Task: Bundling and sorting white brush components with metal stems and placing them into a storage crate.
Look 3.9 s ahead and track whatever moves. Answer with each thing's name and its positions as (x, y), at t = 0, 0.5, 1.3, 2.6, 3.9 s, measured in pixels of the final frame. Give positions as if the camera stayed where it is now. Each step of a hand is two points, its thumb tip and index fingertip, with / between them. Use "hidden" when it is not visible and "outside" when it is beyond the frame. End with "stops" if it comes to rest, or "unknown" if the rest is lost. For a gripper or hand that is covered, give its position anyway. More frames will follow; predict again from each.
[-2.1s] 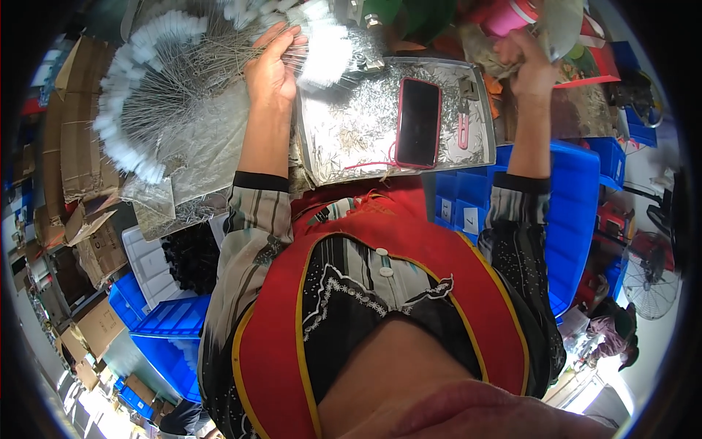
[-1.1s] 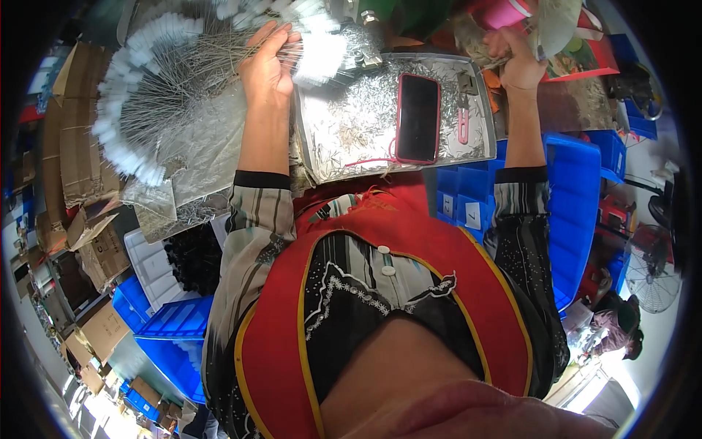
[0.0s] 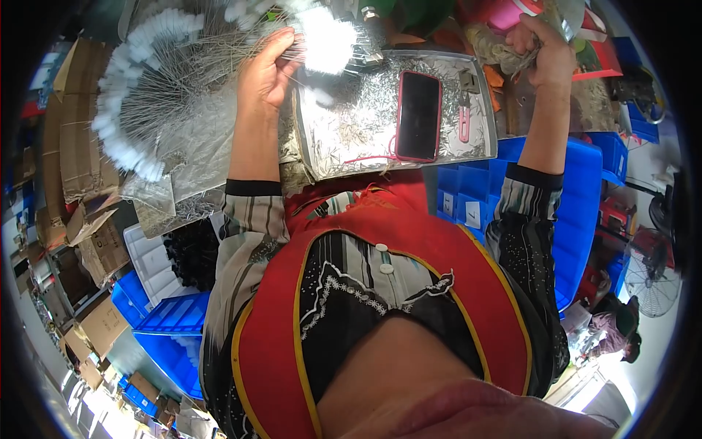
right hand: (527, 17)/(533, 37) (526, 17)/(533, 38) (527, 21)/(528, 37) (515, 26)/(512, 38) (529, 15)/(533, 36)

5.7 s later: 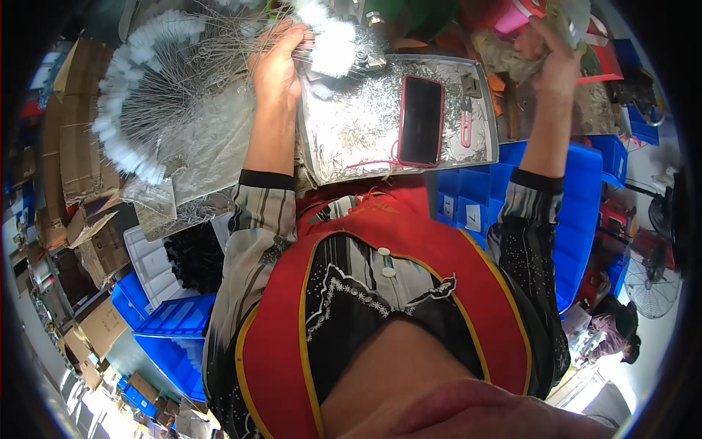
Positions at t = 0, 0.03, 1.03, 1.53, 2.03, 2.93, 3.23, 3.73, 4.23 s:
left hand: (299, 32)/(291, 22) (302, 30)/(295, 21) (288, 31)/(279, 25) (284, 33)/(272, 28) (296, 33)/(296, 27) (303, 26)/(302, 24) (300, 23)/(297, 21) (308, 21)/(303, 21) (300, 28)/(292, 26)
right hand: (528, 17)/(535, 34) (528, 24)/(531, 40) (527, 32)/(528, 45) (536, 26)/(533, 39) (537, 23)/(541, 43) (528, 31)/(529, 43) (537, 23)/(542, 45) (521, 32)/(520, 46) (537, 22)/(542, 44)

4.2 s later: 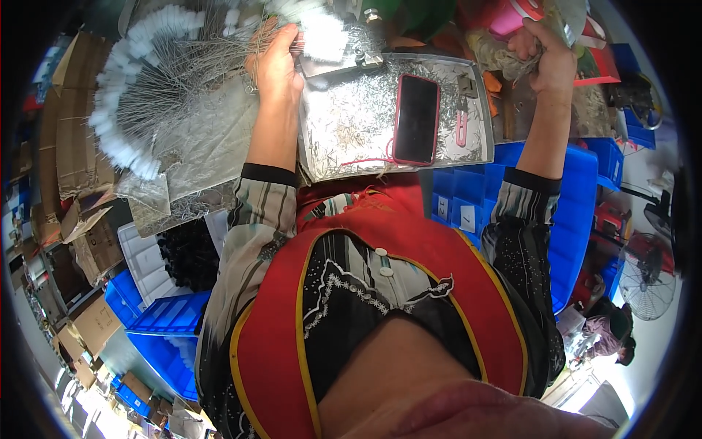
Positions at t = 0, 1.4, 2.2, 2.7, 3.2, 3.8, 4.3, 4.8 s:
left hand: (294, 27)/(286, 25) (296, 19)/(293, 20) (301, 21)/(298, 21) (299, 20)/(295, 18) (301, 16)/(299, 17) (296, 27)/(292, 25) (295, 28)/(290, 28) (292, 27)/(274, 22)
right hand: (530, 20)/(535, 42) (527, 21)/(531, 42) (523, 28)/(523, 41) (526, 24)/(531, 46) (517, 30)/(516, 42) (530, 21)/(534, 43) stops

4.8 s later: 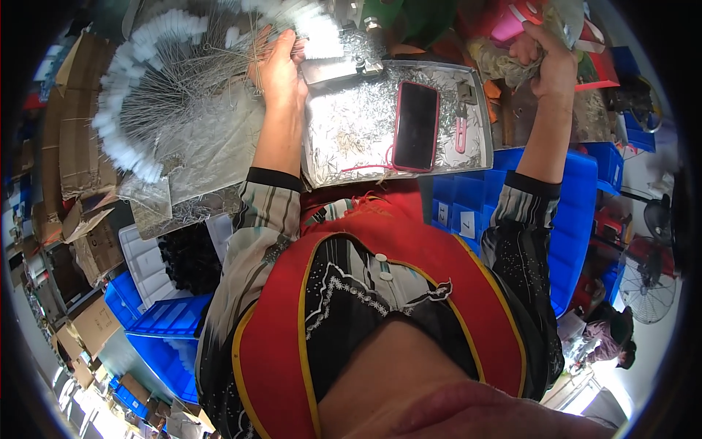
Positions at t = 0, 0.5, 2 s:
left hand: (295, 34)/(277, 29) (296, 30)/(286, 27) (292, 24)/(291, 26)
right hand: (530, 25)/(535, 44) (514, 39)/(511, 45) (520, 36)/(515, 44)

